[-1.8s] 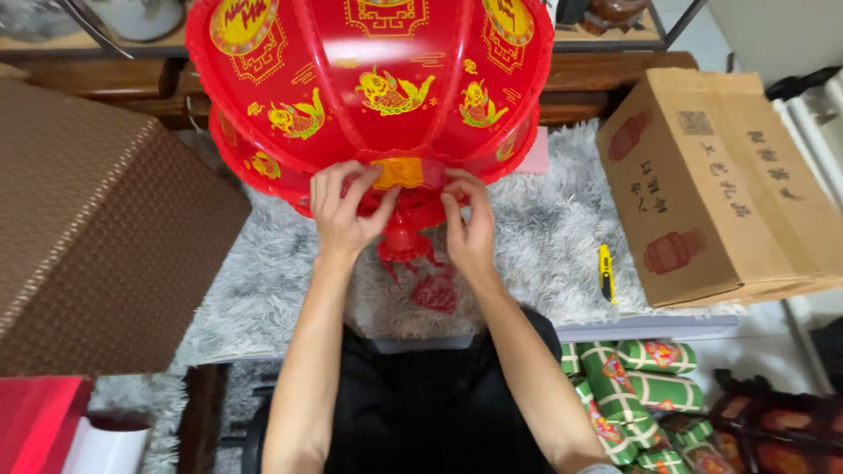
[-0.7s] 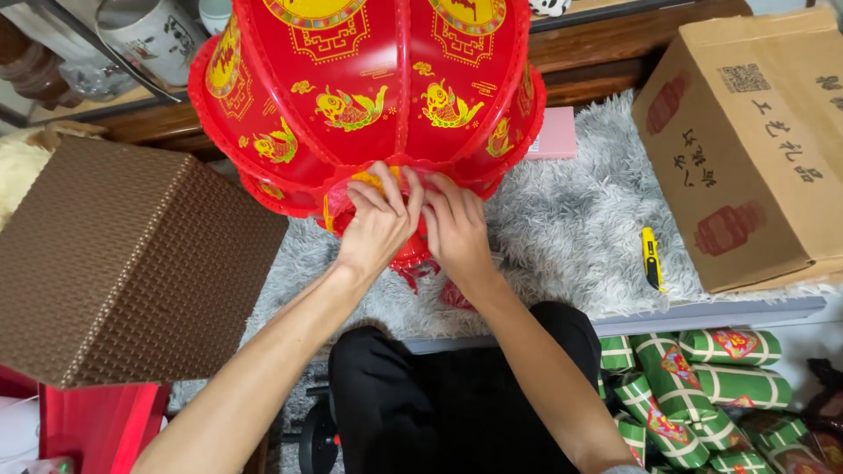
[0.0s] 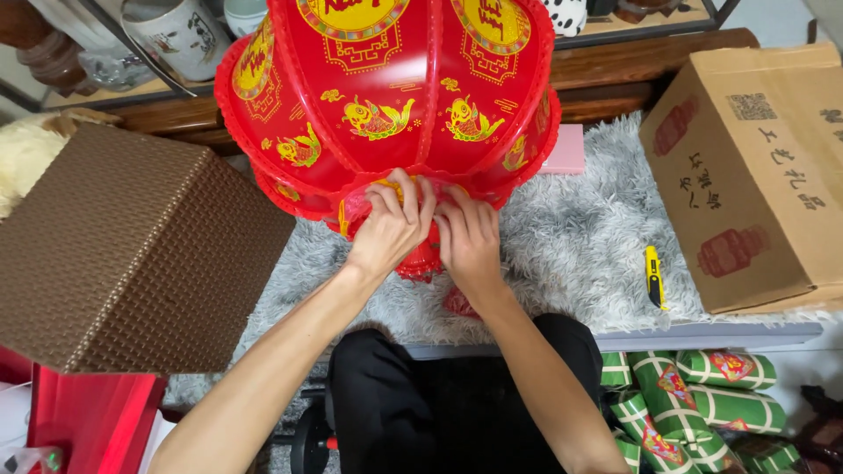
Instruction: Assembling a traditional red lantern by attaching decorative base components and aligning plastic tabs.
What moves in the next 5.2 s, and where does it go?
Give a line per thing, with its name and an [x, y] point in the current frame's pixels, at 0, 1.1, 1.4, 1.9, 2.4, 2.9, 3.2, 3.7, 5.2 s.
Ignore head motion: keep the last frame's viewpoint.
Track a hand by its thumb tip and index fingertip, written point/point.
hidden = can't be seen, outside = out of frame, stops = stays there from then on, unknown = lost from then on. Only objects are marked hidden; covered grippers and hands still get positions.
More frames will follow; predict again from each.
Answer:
red lantern with gold fish designs: [389, 108] [377, 115] [370, 122] [369, 123] [370, 127] [363, 122] [367, 120] [368, 120] [379, 123]
left hand: [411, 205]/[420, 177] [383, 200]/[369, 182] [395, 201]/[380, 181] [400, 203]/[386, 184] [401, 201]/[385, 185] [396, 197]/[381, 181] [399, 198]/[382, 182] [398, 197]/[382, 180] [401, 203]/[386, 186]
right hand: [436, 213]/[439, 208] [416, 200]/[417, 194] [414, 195]/[410, 192] [415, 199]/[411, 194] [412, 200]/[415, 196] [407, 196]/[412, 193] [414, 206]/[412, 198] [411, 207]/[407, 197] [421, 204]/[417, 192]

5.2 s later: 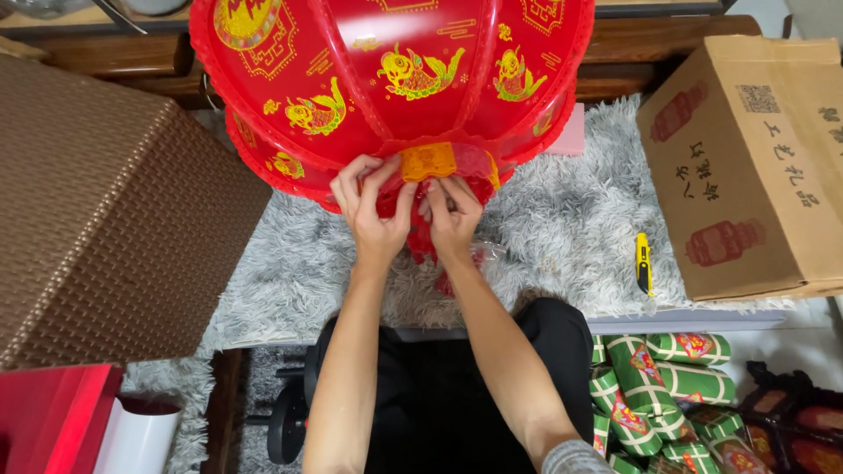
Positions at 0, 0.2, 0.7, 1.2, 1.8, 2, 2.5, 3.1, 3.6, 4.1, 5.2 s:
red lantern with gold fish designs: [393, 84] [397, 84] [395, 82] [399, 75] [404, 68] [405, 64] [408, 71] [408, 84] [444, 72] [416, 105] [398, 125]
left hand: [416, 180]/[400, 160] [415, 180]/[401, 161] [414, 179]/[408, 157] [412, 171]/[422, 155] [410, 175]/[429, 155] [406, 174]/[427, 153] [407, 172]/[441, 158] [384, 207]/[372, 215] [389, 173]/[377, 181] [432, 217]/[410, 202] [406, 238]/[394, 225]
right hand: [431, 181]/[427, 168] [444, 180]/[435, 184] [470, 192]/[476, 180] [451, 162]/[447, 151] [455, 164]/[443, 156] [459, 168]/[443, 154] [464, 171]/[444, 160] [449, 177]/[445, 166] [516, 177]/[526, 160] [496, 223]/[499, 192] [442, 238]/[457, 217]

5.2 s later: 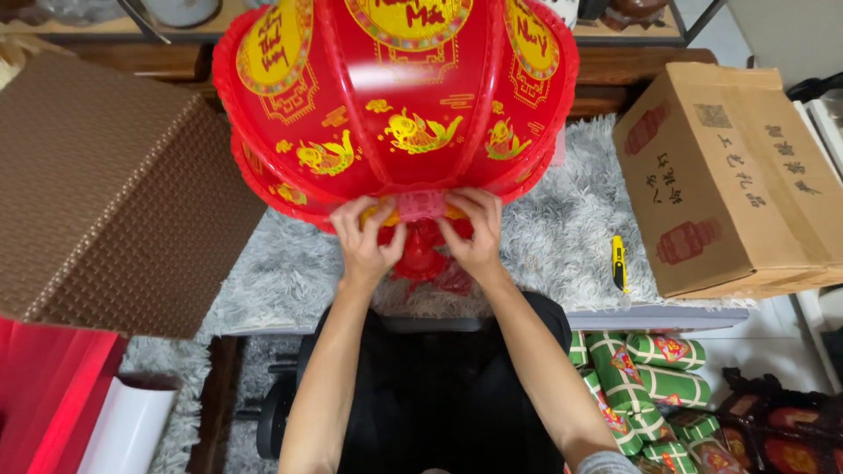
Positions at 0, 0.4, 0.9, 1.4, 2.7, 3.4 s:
red lantern with gold fish designs: [398, 116] [461, 109] [404, 111] [400, 116] [407, 121] [410, 123]
left hand: [402, 219]/[391, 205] [428, 210]/[437, 207] [416, 220]/[422, 216] [386, 210]/[388, 207] [391, 218]/[394, 222] [405, 216]/[408, 225]
right hand: [433, 215]/[446, 195] [488, 224]/[485, 223] [477, 202]/[468, 199] [455, 235]/[458, 228] [442, 233]/[446, 231] [454, 209]/[454, 214]

